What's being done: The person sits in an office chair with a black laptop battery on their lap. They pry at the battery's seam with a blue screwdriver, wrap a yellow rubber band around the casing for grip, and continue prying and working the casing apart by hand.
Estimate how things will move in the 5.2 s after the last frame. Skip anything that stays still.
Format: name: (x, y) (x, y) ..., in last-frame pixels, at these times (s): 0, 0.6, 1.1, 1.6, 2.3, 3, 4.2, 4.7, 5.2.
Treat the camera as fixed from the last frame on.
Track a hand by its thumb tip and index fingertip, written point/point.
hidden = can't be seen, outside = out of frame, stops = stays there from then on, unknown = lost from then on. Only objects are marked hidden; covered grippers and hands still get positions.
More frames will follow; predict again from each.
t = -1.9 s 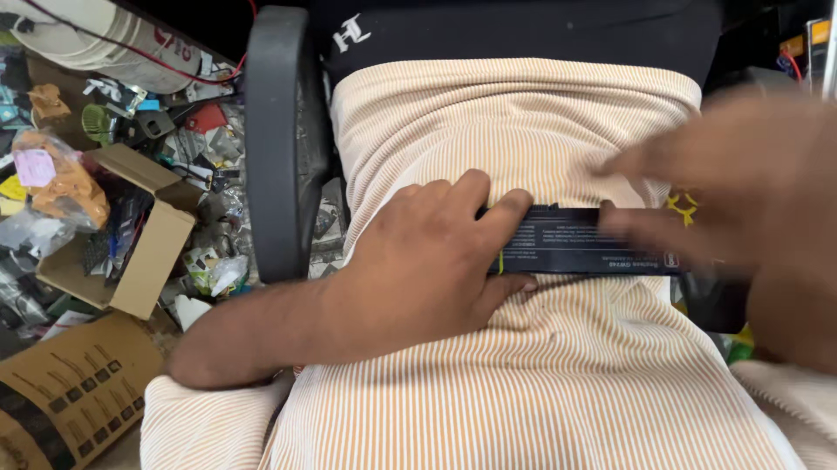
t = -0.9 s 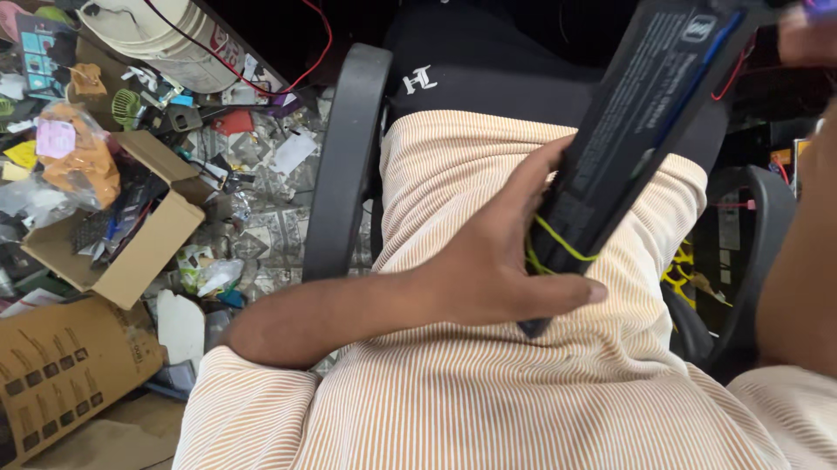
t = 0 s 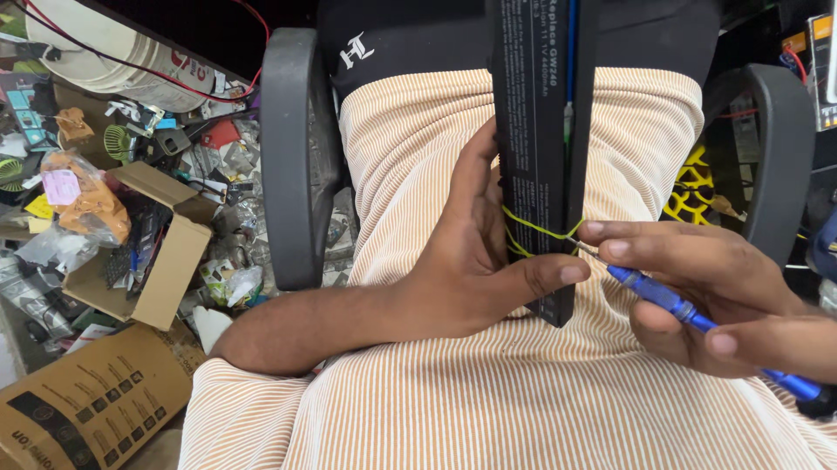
black laptop battery: (544, 137) (530, 142) (538, 145) (543, 157) (564, 142) (555, 143) (548, 145) (519, 153) (514, 154)
blue screwdriver: (700, 321) (697, 327) (617, 341) (588, 354) (568, 363) (590, 350) (586, 337) (693, 349) (617, 342)
left hand: (572, 267)/(505, 122) (568, 267)/(495, 143) (533, 213)/(511, 137) (538, 216)/(549, 169) (561, 220)/(555, 161) (560, 214)/(553, 164) (546, 196)/(556, 166) (519, 192)/(537, 168) (508, 182)/(532, 162)
right hand: (629, 304)/(635, 273) (614, 296)/(663, 291) (565, 303)/(615, 328) (548, 311)/(571, 338) (537, 311)/(550, 329) (546, 308)/(557, 327) (550, 311)/(551, 319) (604, 305)/(636, 317) (553, 319)/(555, 312)

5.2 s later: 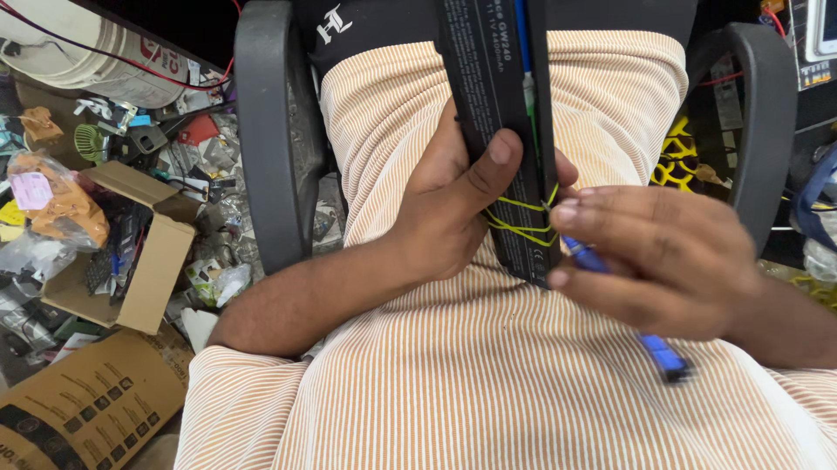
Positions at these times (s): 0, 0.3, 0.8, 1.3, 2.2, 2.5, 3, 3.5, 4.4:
black laptop battery: (504, 111) (499, 103) (518, 111) (526, 109) (545, 108) (569, 110) (564, 101) (562, 109) (543, 113)
blue screwdriver: (617, 294) (581, 291) (560, 314) (566, 315) (566, 313) (595, 313) (599, 304) (591, 310) (584, 319)
left hand: (499, 138)/(522, 120) (504, 147)/(524, 124) (540, 162)/(534, 130) (523, 161)/(538, 134) (557, 168)/(560, 131) (496, 162)/(568, 109) (510, 141)/(566, 115) (536, 164)/(563, 130) (562, 192)/(554, 143)
right hand: (551, 278)/(553, 269) (535, 279)/(530, 281) (527, 298)/(510, 301) (526, 298)/(508, 305) (529, 292)/(514, 305) (549, 299)/(545, 311) (569, 291)/(555, 299) (561, 293)/(549, 302) (552, 298)/(540, 302)

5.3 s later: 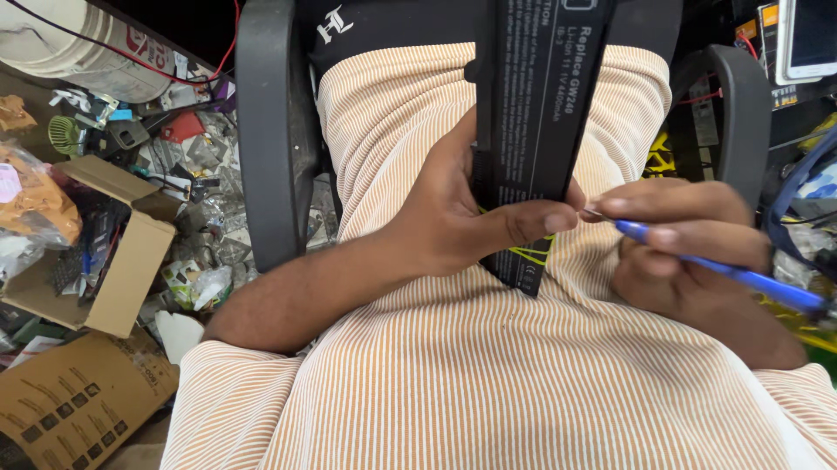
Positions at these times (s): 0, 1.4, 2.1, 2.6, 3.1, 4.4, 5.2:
black laptop battery: (534, 124) (503, 215) (542, 220) (543, 230) (513, 216) outside (708, 449)
blue screwdriver: (706, 262) (635, 281) (638, 111) (637, 118) (600, 103) hidden outside
left hand: (567, 224)/(553, 139) (534, 295)/(505, 201) (569, 275)/(570, 181) (585, 264)/(572, 193) (543, 205)/(607, 93) outside/(788, 444) outside/(794, 407)
right hand: (631, 261)/(659, 225) (504, 282)/(591, 265) (591, 200)/(606, 185) (594, 215)/(603, 188) (568, 186)/(581, 170) outside outside

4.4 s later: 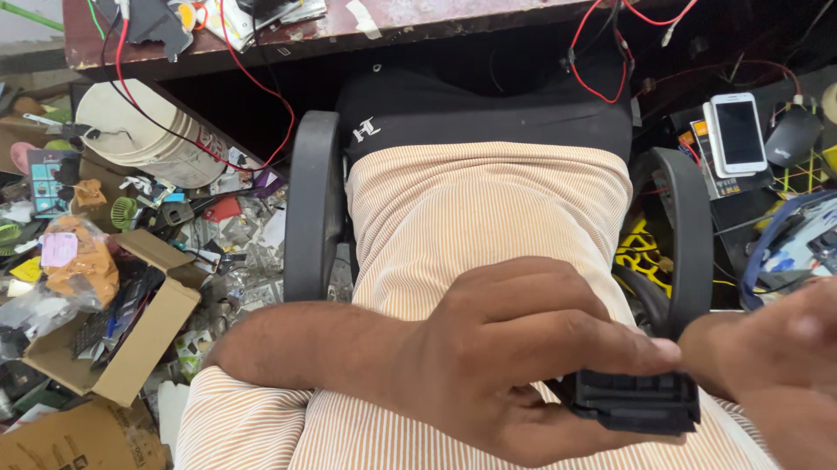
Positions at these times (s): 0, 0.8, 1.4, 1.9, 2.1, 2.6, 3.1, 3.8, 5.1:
black laptop battery: (621, 396) (613, 369) (613, 376) (615, 378) (616, 380) (611, 398) (647, 450) (639, 402) (684, 392)
blue screwdriver: hidden (799, 428) (785, 425) (771, 424) (767, 420) (779, 422) (793, 424) (755, 420) (791, 400)
left hand: (646, 432)/(655, 353) (645, 414)/(651, 323) (650, 434)/(653, 336) (648, 431)/(651, 337) (646, 424)/(647, 336) (644, 444)/(629, 356) (623, 422)/(659, 378) (582, 398)/(639, 428) (675, 424)/(722, 358)
right hand: (774, 462)/(757, 380) (778, 436)/(748, 398) (832, 438)/(735, 410) (780, 455)/(800, 437) (757, 444)/(797, 427) (792, 415)/(801, 380) outside/(711, 426) (678, 461)/(713, 420) (770, 432)/(763, 378)

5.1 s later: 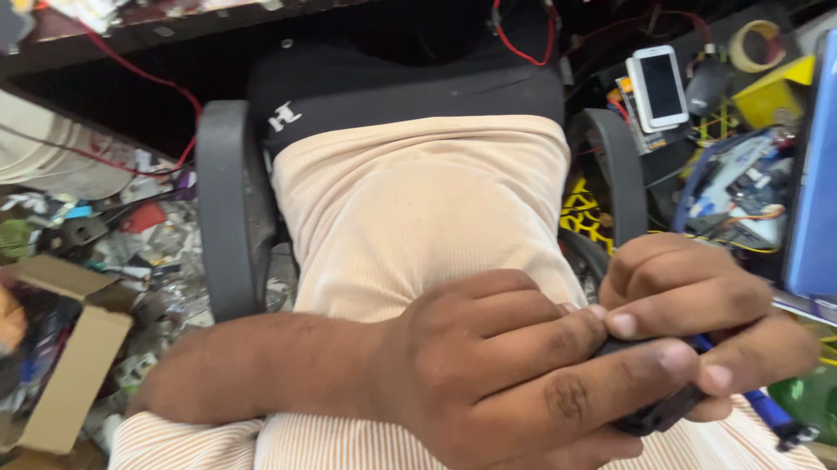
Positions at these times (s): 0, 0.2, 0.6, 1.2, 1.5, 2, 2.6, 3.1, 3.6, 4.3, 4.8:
black laptop battery: (634, 385) (651, 385) (652, 358) (628, 339) (621, 352) (610, 345) (652, 264) (668, 277) (650, 338) (631, 337) (626, 336)
blue screwdriver: (732, 376) (741, 385) (751, 373) (732, 346) (726, 358) (723, 363) (741, 244) (758, 270) (734, 336) outside (822, 387)
left hand: (628, 426)/(669, 355) (664, 435)/(701, 361) (652, 400)/(697, 349) (643, 382)/(659, 324) (645, 397)/(648, 342) (710, 381)/(698, 306) (580, 281)/(608, 241) (650, 318)/(633, 242) (673, 387)/(651, 287) (684, 406)/(648, 315) (668, 402)/(634, 318)
right hand: (715, 408)/(707, 359) (740, 416)/(716, 366) (737, 385)/(719, 340) (735, 388)/(698, 311) (706, 441)/(646, 313) (718, 430)/(651, 313) (764, 272)/(681, 220) (769, 303)/(689, 232) (709, 417)/(668, 286) outside/(831, 361) outside

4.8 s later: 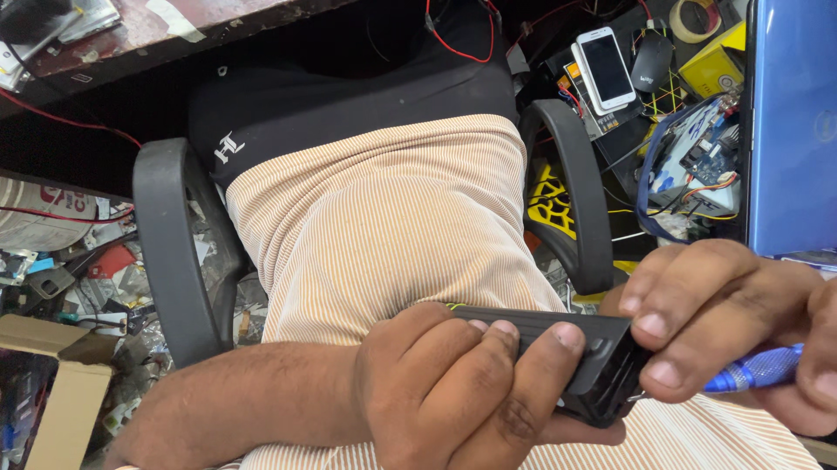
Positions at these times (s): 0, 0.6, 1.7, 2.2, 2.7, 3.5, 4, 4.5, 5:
black laptop battery: (562, 350) (554, 345) (547, 358) (543, 389) (537, 387) (564, 421) (570, 397) (548, 401) (403, 355)
blue screwdriver: (765, 368) (744, 354) (710, 328) (709, 350) (698, 362) (672, 375) (677, 367) (671, 344) (592, 315)
left hand: (611, 411)/(564, 334) (604, 401)/(562, 323) (561, 403)/(512, 335) (567, 454)/(517, 370) (567, 444)/(518, 364) (531, 463)/(482, 406) (541, 427)/(491, 413) (530, 424)/(478, 398) (373, 422)/(361, 321)
right hand: (802, 404)/(803, 381) (751, 373)/(763, 337) (632, 413)/(661, 334) (623, 454)/(657, 340) (616, 426)/(649, 331) (591, 437)/(660, 354) (599, 412)/(641, 367) (595, 416)/(642, 328) (481, 333)/(541, 312)

